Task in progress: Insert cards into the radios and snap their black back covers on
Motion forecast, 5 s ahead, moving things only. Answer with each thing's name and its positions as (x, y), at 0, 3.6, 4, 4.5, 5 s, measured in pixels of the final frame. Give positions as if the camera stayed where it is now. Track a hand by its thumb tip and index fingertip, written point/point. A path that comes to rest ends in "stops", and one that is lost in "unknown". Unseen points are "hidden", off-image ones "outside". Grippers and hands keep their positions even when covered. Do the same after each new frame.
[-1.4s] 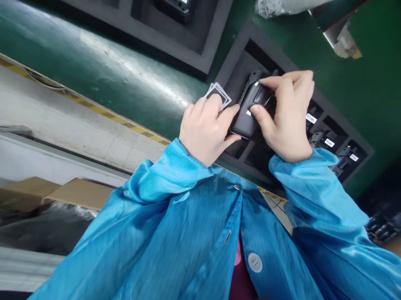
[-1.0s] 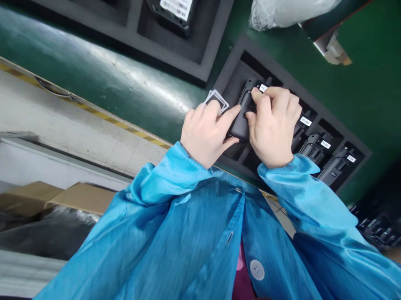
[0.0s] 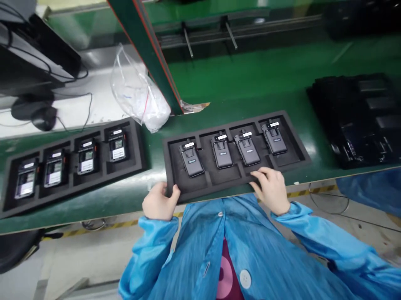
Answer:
black radio back cover: (192, 162) (210, 94) stops
black foam tray of covered radios: (235, 153) (245, 92) stops
black foam tray of open radios: (72, 167) (124, 175) (171, 182) (218, 164) (212, 154)
small translucent rectangular gaskets: (152, 188) (178, 171) (229, 177) (220, 171) (225, 156)
left hand: (174, 186)/(168, 189) (203, 181)/(191, 180) (247, 195)/(234, 189) (239, 188)/(230, 187) (198, 141)/(209, 168)
right hand: (252, 181)/(252, 173) (250, 140)/(238, 126) (222, 161)/(219, 144) (278, 152)/(278, 134) (262, 145)/(257, 139)

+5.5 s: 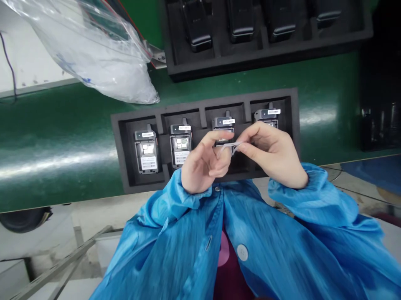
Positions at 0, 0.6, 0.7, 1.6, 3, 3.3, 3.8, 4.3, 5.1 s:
small translucent rectangular gaskets: (228, 147) (224, 146) (224, 146) (238, 127) (250, 129) (249, 126) (249, 126) (251, 128) (249, 129)
left hand: (207, 141)/(230, 141) (231, 156)/(229, 135) (231, 157)/(230, 134) (248, 147)/(258, 145) (257, 147)/(266, 136) (255, 149)/(266, 131) (257, 149)/(264, 130) (258, 148)/(264, 135) (260, 151)/(261, 137)
right hand: (238, 147)/(241, 145) (236, 148)/(238, 137) (237, 148)/(240, 140) (279, 132)/(282, 131) (274, 124)/(273, 125) (274, 124)/(274, 124) (279, 123)/(278, 125) (273, 121)/(273, 123) (272, 123)/(274, 123)

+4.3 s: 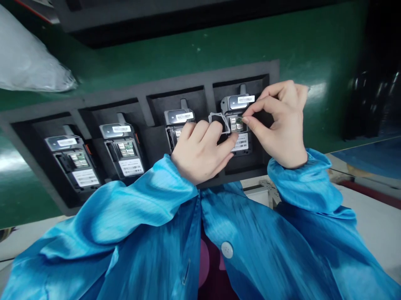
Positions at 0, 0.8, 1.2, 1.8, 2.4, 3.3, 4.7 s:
small translucent rectangular gaskets: (219, 123) (216, 126) (218, 123) (217, 124) (215, 121) (216, 121) (148, 157)
left hand: (229, 151)/(236, 133) (230, 154)/(231, 136) (232, 153)/(230, 135) (230, 153)/(235, 131) (231, 153)/(232, 124) (231, 153)/(236, 123) (151, 170)/(168, 134)
right hand: (247, 114)/(247, 115) (246, 117)/(248, 116) (245, 115)/(248, 116) (258, 141)/(245, 132) (260, 140)/(252, 123) (266, 139)/(249, 122) (241, 145)/(229, 127)

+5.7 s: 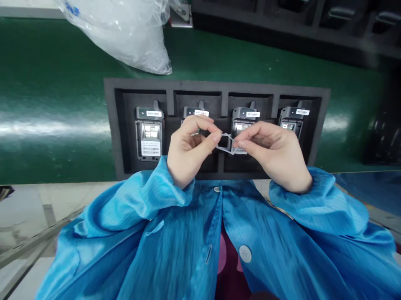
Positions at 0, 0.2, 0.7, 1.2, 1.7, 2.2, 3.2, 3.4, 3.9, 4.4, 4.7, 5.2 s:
small translucent rectangular gaskets: (223, 142) (217, 138) (212, 119) (229, 120) (225, 124) (223, 128) (221, 114) (221, 116) (218, 121) (220, 124) (208, 146) (201, 153)
small translucent rectangular gasket: (237, 148) (243, 131) stops
left hand: (223, 136)/(217, 135) (216, 126)/(211, 126) (219, 118)/(223, 103) (235, 148)/(243, 144) (235, 160)/(239, 139) (235, 160)/(239, 137) (236, 148)/(236, 125) (237, 148)/(237, 125) (235, 156)/(235, 133) (237, 161)/(238, 135) (209, 159)/(222, 141) (195, 169)/(204, 150)
right hand: (237, 142)/(239, 143) (252, 137)/(253, 129) (253, 134)/(246, 124) (256, 128)/(250, 117) (256, 129)/(248, 118) (263, 142)/(253, 131) (266, 145)/(252, 126) (264, 144)/(250, 126) (259, 141)/(243, 125) (265, 147)/(251, 132) (264, 149)/(251, 138) (263, 144)/(253, 129)

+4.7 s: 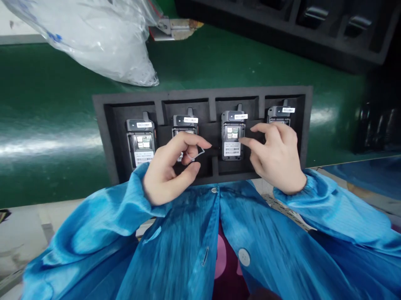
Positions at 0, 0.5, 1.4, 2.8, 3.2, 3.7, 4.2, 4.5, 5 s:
small translucent rectangular gaskets: (197, 152) (192, 161) (193, 166) (184, 151) (186, 137) stops
left hand: (200, 165)/(210, 147) (185, 176)/(193, 157) (182, 186)/(191, 166) (152, 168)/(158, 151) (163, 164)/(179, 150) (171, 161)/(182, 148) (171, 159)/(179, 145) stops
right hand: (255, 149)/(242, 139) (253, 144)/(243, 131) (252, 158)/(238, 136) (185, 147)/(188, 148) (190, 135)/(195, 135) (191, 134)/(195, 134) (189, 134)/(195, 135) (194, 139)/(197, 129) (203, 156)/(193, 147)

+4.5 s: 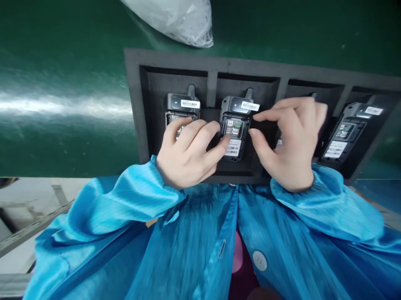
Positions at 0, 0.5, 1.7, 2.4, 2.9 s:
left hand: (215, 151)/(229, 136) (215, 153)/(227, 138) (223, 148)/(234, 120) (225, 148)/(235, 121) (219, 156)/(227, 135)
right hand: (250, 131)/(256, 118) (252, 152)/(242, 140) (256, 146)/(245, 123) (255, 145)/(247, 122) (256, 151)/(243, 140)

